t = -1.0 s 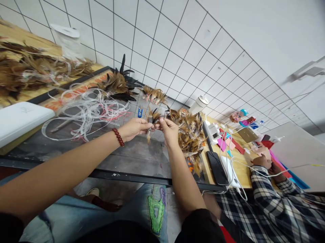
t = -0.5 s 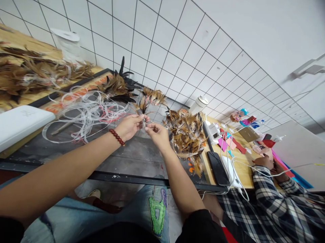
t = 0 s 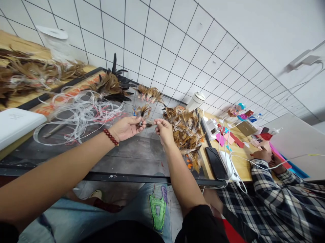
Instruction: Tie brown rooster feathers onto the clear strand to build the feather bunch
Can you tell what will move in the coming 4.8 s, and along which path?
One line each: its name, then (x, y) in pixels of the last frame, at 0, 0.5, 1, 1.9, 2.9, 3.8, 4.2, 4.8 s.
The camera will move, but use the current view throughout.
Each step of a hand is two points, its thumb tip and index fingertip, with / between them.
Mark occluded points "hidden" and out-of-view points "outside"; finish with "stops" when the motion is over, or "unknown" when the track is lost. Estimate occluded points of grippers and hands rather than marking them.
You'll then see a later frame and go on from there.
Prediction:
small brown feather bunch on clear strand: (144, 114) (146, 115) (144, 116) (141, 111) (147, 116) (136, 107) (144, 115) (146, 114)
left hand: (143, 120)/(143, 121) (144, 123)/(145, 122) (145, 122)/(146, 122) (146, 119)/(147, 120) (150, 123)/(148, 127) (139, 115)/(139, 117) (147, 122)/(145, 124) (147, 122)/(145, 124)
right hand: (155, 121)/(154, 121) (146, 124)/(146, 120) (149, 120)/(149, 123) (157, 119)/(159, 118) (144, 126)/(152, 118) (148, 125)/(146, 126) (148, 126)/(144, 125) (151, 123)/(154, 118)

